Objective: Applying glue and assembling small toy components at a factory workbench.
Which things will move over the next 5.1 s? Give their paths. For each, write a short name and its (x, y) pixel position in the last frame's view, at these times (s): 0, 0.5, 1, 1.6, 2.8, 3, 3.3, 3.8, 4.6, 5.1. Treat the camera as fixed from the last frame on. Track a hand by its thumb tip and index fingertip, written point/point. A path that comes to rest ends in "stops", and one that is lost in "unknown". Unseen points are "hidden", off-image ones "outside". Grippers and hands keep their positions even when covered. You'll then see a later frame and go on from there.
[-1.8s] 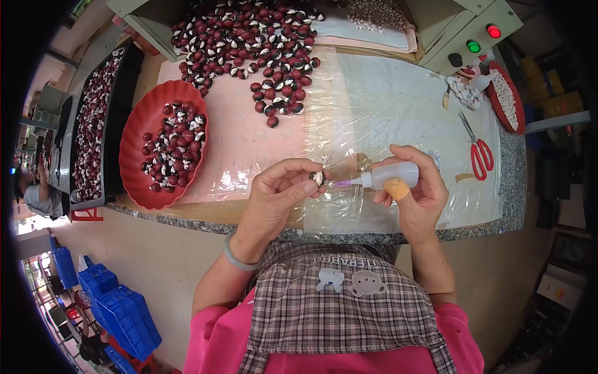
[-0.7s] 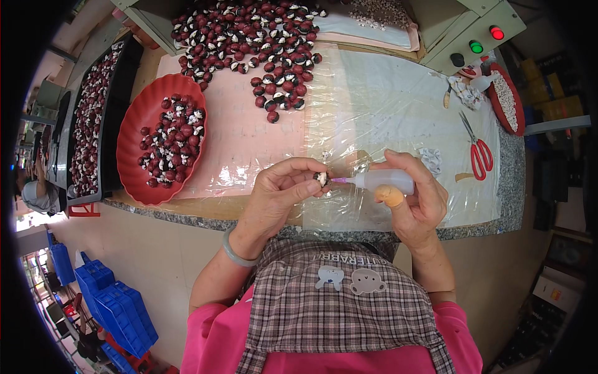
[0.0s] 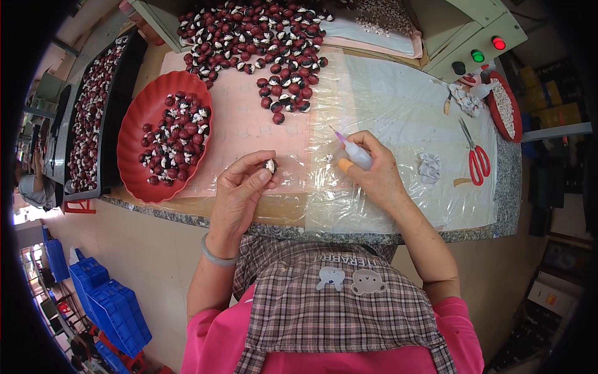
small glue bottle with purple nozzle: (357, 154) (335, 154) (367, 166) (358, 182) (343, 154) (324, 150) (316, 156) (323, 171) stops
red, black and white toy head: (269, 166) (266, 167) (304, 180) (318, 188) hidden hidden hidden hidden hidden hidden
tiny white toy body: (329, 158) (333, 166) (336, 175) (325, 188) hidden hidden hidden hidden hidden hidden
left hand: (266, 171)/(269, 151) (263, 173)/(268, 153) (301, 187)/(305, 168) (320, 197)/(324, 177) (329, 170)/(330, 138) (325, 167)/(327, 142) (319, 170)/(318, 152) (325, 183)/(325, 162) stops
right hand: (343, 162)/(347, 145) (329, 160)/(340, 153) (342, 173)/(340, 168) (333, 188)/(334, 184) (339, 167)/(332, 135) (335, 151)/(333, 108) (365, 39)/(383, 22) (366, 11)/outside (305, 27)/(299, 7) (276, 69)/(266, 53)

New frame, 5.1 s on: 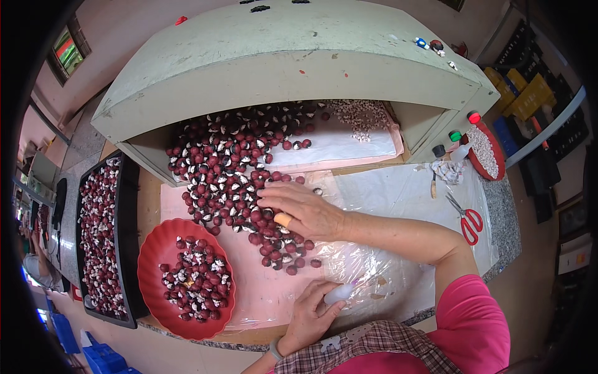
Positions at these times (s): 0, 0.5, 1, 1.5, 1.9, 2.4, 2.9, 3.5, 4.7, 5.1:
heap of red, black and white toy heads: (248, 182) (247, 185) (247, 185) (250, 184) (250, 183) (250, 184) (253, 183) (247, 192) (255, 195) (252, 196)
right hand: (278, 214)/(265, 200) (326, 85)/(322, 79) (330, 99)/(326, 88) (302, 112)/(305, 100) (278, 172)/(283, 163) (301, 86)/(301, 75) (276, 115)/(281, 102) (275, 205)/(271, 193) (293, 93)/(293, 84) (290, 111)/(289, 107)

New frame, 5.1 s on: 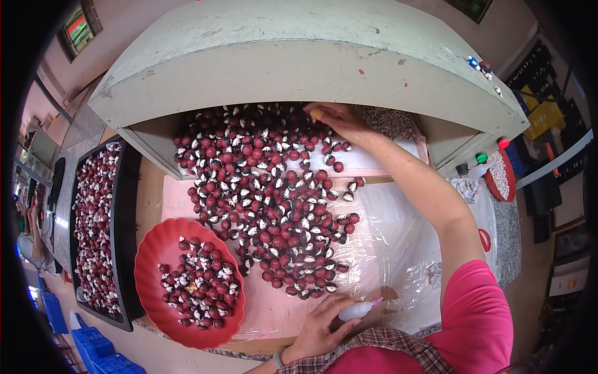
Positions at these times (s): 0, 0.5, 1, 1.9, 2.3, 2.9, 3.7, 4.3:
small glue bottle with purple nozzle: (356, 310) (357, 304) (340, 292) (342, 298) stops
left hand: (360, 320)/(357, 300) (358, 315)/(357, 297) (346, 303)/(341, 285) (347, 308)/(342, 292) stops
right hand: (316, 108)/(314, 104) (313, 163)/(308, 152) (314, 239)/(304, 219) (344, 103)/(345, 86) (353, 85)/(353, 73) (373, 92)/(373, 78) (370, 122)/(382, 94) (370, 112)/(378, 96)

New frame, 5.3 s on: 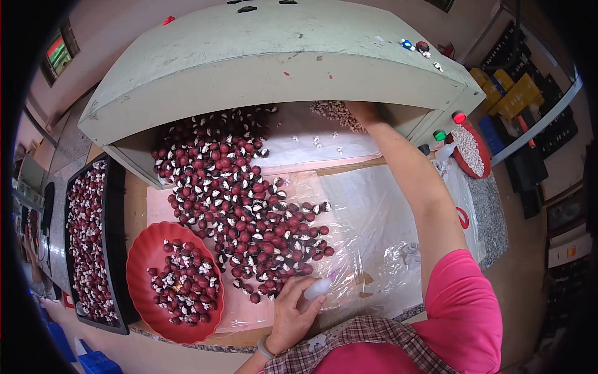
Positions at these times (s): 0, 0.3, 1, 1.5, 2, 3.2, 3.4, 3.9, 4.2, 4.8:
handful of tiny white toy bodies: hidden (359, 115) (358, 244) (362, 249) stops
right hand: (338, 89)/(339, 75) (352, 99)/(352, 97) (353, 251)/(352, 243) (370, 238)/(358, 238) (380, 242)/(370, 234) (371, 194)/(358, 187) (303, 139)/(298, 130) (314, 130)/(313, 122) (337, 112)/(349, 92) (329, 111)/(335, 96)

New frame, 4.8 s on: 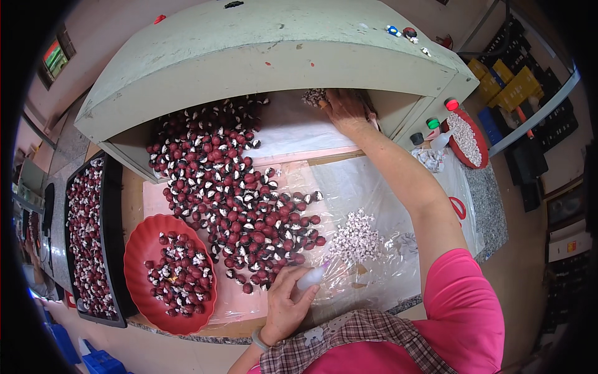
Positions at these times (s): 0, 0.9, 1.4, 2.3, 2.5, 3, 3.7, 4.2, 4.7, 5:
handful of tiny white toy bodies: (335, 99) (362, 178) (358, 224) (355, 224) hidden hidden hidden hidden hidden hidden
right hand: (321, 102)/(327, 86) (353, 173)/(353, 174) (367, 225)/(363, 225) (375, 212)/(368, 213) (364, 208)/(358, 206) (291, 86)/(288, 77) (328, 82)/(327, 71) (332, 86)/(332, 75) (307, 81)/(308, 69) (312, 115)/(316, 110)

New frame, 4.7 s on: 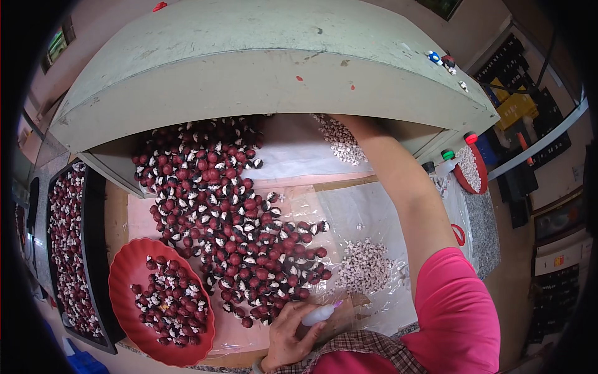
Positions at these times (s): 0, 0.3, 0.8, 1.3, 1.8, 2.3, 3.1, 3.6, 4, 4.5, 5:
small glue bottle with purple nozzle: (319, 314) (318, 313) (315, 312) (301, 306) (292, 308) (283, 311) (289, 310) (302, 305) (308, 307) (316, 311) (316, 310)
handful of tiny white toy bodies: hidden hidden hidden hidden hidden (463, 159) (464, 164) (473, 208) (375, 159) hidden hidden
left hand: (325, 323)/(316, 306) (323, 322)/(316, 305) (321, 320)/(314, 304) (308, 315)/(301, 301) (299, 316)/(289, 301) (290, 319)/(279, 303) (295, 317)/(286, 302) (307, 314)/(298, 302) (315, 314)/(307, 299) (320, 319)/(313, 303) (321, 319)/(313, 303)
right hand: (317, 94)/(317, 80) (318, 132)/(322, 126) (339, 117)/(347, 109) (457, 181)/(460, 174) (462, 183)/(465, 180) (456, 153)/(466, 146) (465, 150)/(468, 148) (476, 193)/(469, 191) (377, 136)/(367, 140) (339, 83)/(333, 82) (341, 88)/(337, 82)

